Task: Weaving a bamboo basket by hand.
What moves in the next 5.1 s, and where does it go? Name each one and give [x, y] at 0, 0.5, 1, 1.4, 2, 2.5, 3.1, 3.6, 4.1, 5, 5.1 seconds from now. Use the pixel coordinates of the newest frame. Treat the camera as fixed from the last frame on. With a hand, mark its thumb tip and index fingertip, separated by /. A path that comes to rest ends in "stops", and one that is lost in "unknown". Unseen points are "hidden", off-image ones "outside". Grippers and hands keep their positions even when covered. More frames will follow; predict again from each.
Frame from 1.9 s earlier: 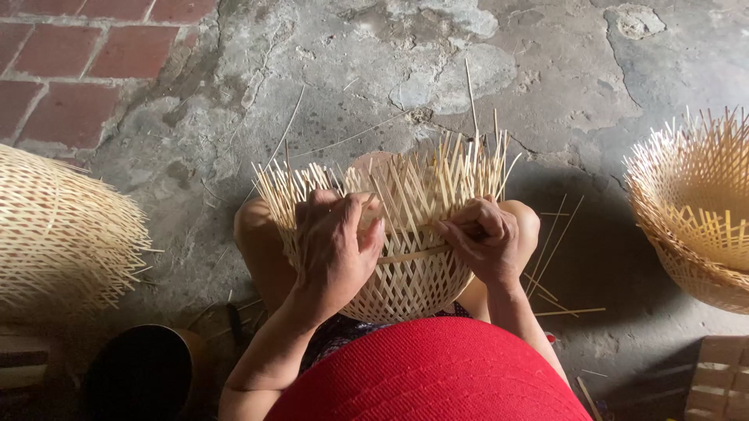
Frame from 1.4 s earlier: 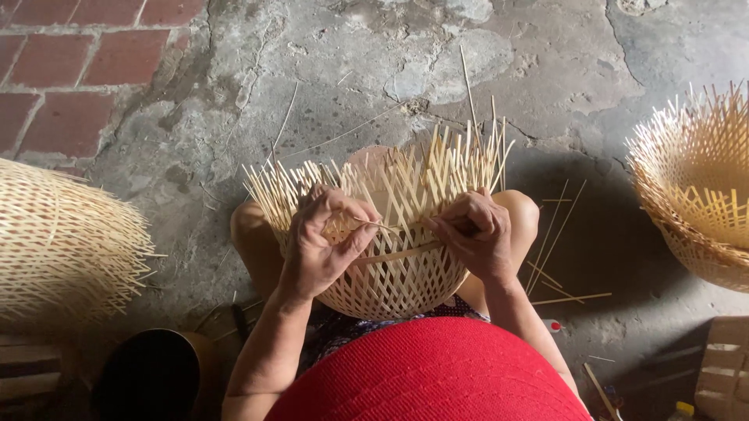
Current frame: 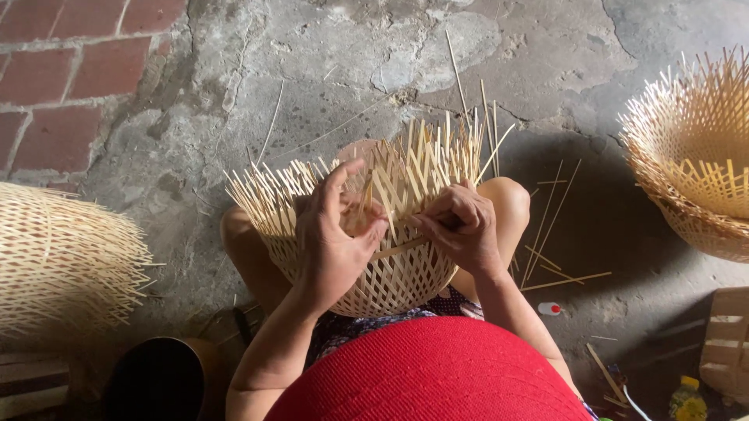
partly woven bamboo basket: [370, 229] [368, 224] [368, 221] [363, 220] [355, 226] [364, 220] [374, 225] [375, 226] [373, 222] [370, 210] [369, 213]
long thin bamboo strip: [480, 178] [471, 195] [590, 164] [575, 243] [572, 210] [505, 189] hidden hidden hidden hidden hidden
left hand: [388, 215]/[359, 168] [390, 235]/[379, 216] [402, 233]/[390, 227] [391, 231]/[382, 229] [391, 228]/[384, 222] [384, 229]/[378, 228] [367, 238]/[354, 240] [361, 227]/[348, 237] [368, 230]/[355, 234] [372, 289]/[376, 276] [360, 298]/[390, 284]
right hand: [408, 220]/[435, 219] [424, 211]/[439, 208] [419, 224]/[422, 180] [408, 218]/[410, 200] [410, 242]/[413, 232] [437, 208]/[446, 198] [442, 217]/[454, 213] [444, 215]/[455, 216] [437, 207]/[453, 213] [431, 196]/[443, 201] [428, 196]/[442, 201]

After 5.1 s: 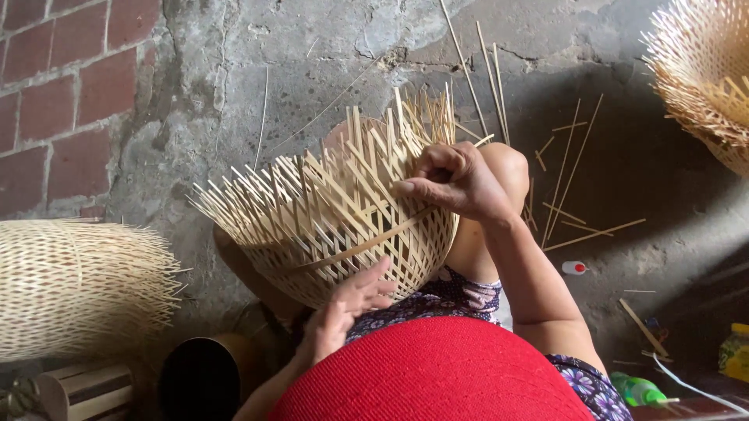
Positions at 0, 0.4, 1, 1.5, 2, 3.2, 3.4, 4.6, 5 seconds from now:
partly woven bamboo basket: [345, 213] [341, 216] [338, 217] [334, 215] [349, 221] [351, 218] [349, 217] [336, 207] [329, 209]
left hand: [344, 306]/[377, 284] [388, 336]/[379, 273] [382, 346]/[370, 263] [377, 357]/[359, 263] [342, 210]/[322, 190] [370, 211]/[358, 206] [375, 195]/[361, 178] [227, 239]/[223, 217] [250, 219]/[249, 213]
right hand: [405, 186]/[424, 187] [406, 192]/[423, 192] [409, 188]/[435, 189] [410, 185]/[433, 184] [413, 190]/[437, 192] [419, 189]/[438, 189] [417, 188]/[438, 187] [489, 151]/[488, 123] [470, 178]/[469, 135]

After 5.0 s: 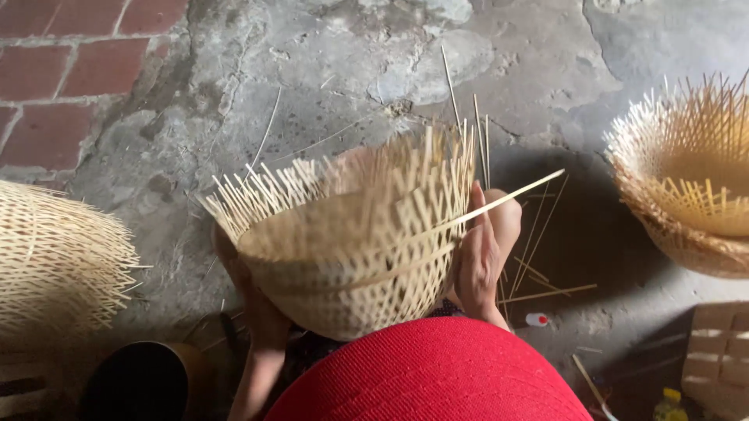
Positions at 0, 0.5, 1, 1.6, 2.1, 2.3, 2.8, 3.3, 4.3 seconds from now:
partly woven bamboo basket: [349, 234] [360, 239] [364, 253] [361, 263] [357, 265] [355, 261] [364, 258] [367, 262] [368, 266]
long thin bamboo strip: [491, 205] [491, 205] [572, 289] [555, 345] [506, 363] [503, 356] [431, 257] [448, 244] [479, 221]
left hand: [267, 230]/[264, 224] [254, 267]/[258, 271] [386, 281]/[379, 267] [383, 282]/[376, 284] [386, 286]/[370, 286] [379, 278]/[370, 268] [377, 272]/[365, 265] [332, 285]/[323, 282] [354, 266]/[323, 239]
right hand: [483, 228]/[481, 194] [448, 247]/[472, 204] [408, 258]/[406, 220] [395, 270]/[404, 252] [392, 276]/[404, 258] [394, 282]/[399, 277] [426, 243]/[440, 233] [431, 244]/[451, 236] [427, 248]/[449, 245]

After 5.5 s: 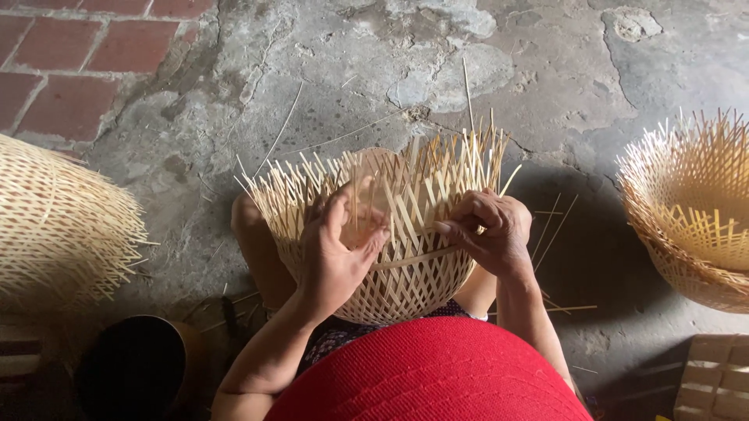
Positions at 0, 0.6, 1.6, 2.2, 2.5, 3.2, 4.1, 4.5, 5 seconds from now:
partly woven bamboo basket: [384, 234] [386, 233] [382, 226] [376, 221] [382, 217] [397, 220] [387, 220] [377, 220] [395, 219]
long thin bamboo strip: [503, 189] [508, 191] [506, 190] [563, 222] [620, 239] [634, 220] [606, 224] [587, 251] [567, 263]
left hand: [390, 225]/[365, 180] [392, 220]/[383, 205] [404, 221]/[377, 179] [429, 245]/[424, 228] [422, 236]/[417, 231] [420, 236]/[419, 226] [419, 237]/[417, 227] [408, 239]/[413, 229] [390, 233]/[394, 229]
right hand: [438, 225]/[459, 224] [435, 231]/[459, 227] [431, 224]/[458, 223] [478, 227]/[489, 209] [461, 207]/[466, 191] [442, 221]/[450, 177] [457, 220]/[455, 210] [429, 234]/[427, 201] [426, 228]/[425, 200]

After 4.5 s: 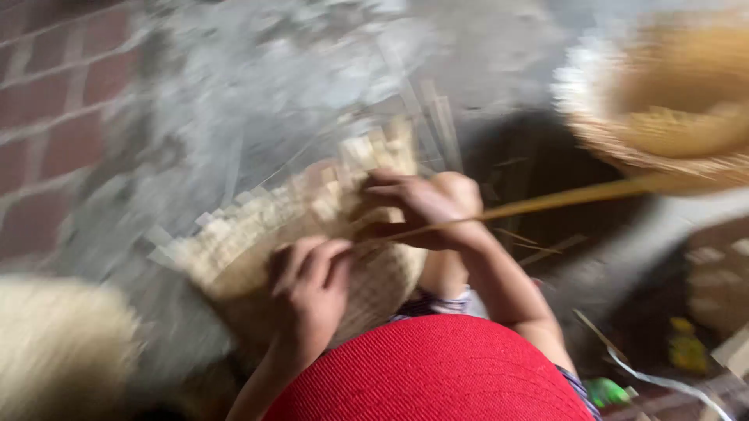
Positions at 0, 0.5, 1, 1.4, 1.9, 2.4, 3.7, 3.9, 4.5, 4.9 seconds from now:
partly woven bamboo basket: [310, 246] [328, 238] [306, 250] [309, 248] [307, 244] [314, 245] [323, 245] [317, 248] [323, 243] [311, 250]
long thin bamboo strip: [515, 208] [514, 220] [500, 237] [474, 200] [474, 160] [440, 163] hidden hidden hidden hidden
left hand: [346, 253]/[343, 244] [334, 251]/[333, 246] [358, 246]/[345, 252] [358, 246]/[344, 243] [345, 244]/[348, 232] [352, 240]/[339, 242] [321, 242]/[302, 234] [355, 243]/[334, 246] [339, 231]/[325, 240] [126, 296]/[158, 277]
right hand: [369, 239]/[358, 208] [359, 238]/[348, 212] [355, 236]/[348, 208] [381, 222]/[388, 220] [389, 213]/[398, 179] [389, 211]/[397, 204] [391, 223]/[400, 222] [388, 224]/[398, 222] [386, 215]/[396, 214] [385, 226]/[390, 220]

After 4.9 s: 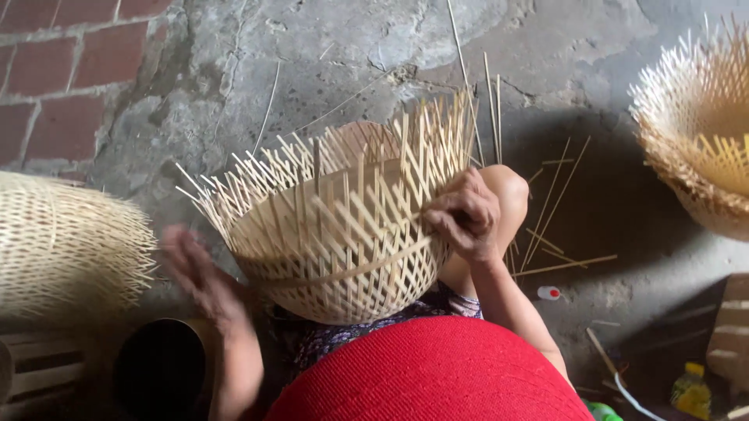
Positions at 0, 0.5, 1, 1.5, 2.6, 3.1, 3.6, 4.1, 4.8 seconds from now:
long thin bamboo strip: hidden [475, 162] [469, 165] [530, 167] [575, 256] [589, 283] [491, 177] hidden hidden
left hand: [152, 246]/[187, 236] [234, 241]/[233, 227] [362, 253]/[340, 243] [378, 253]/[378, 234] [391, 236]/[387, 232] [403, 240]/[386, 239] [384, 227]/[379, 221] [389, 236]/[378, 224] [217, 248]/[227, 211]
right hand: [425, 212]/[431, 207] [404, 227]/[413, 223] [410, 225]/[417, 218] [472, 213]/[471, 212] [406, 221]/[409, 210] [398, 233]/[408, 227] [443, 188]/[444, 180] [422, 207]/[436, 200] [415, 229]/[429, 232]

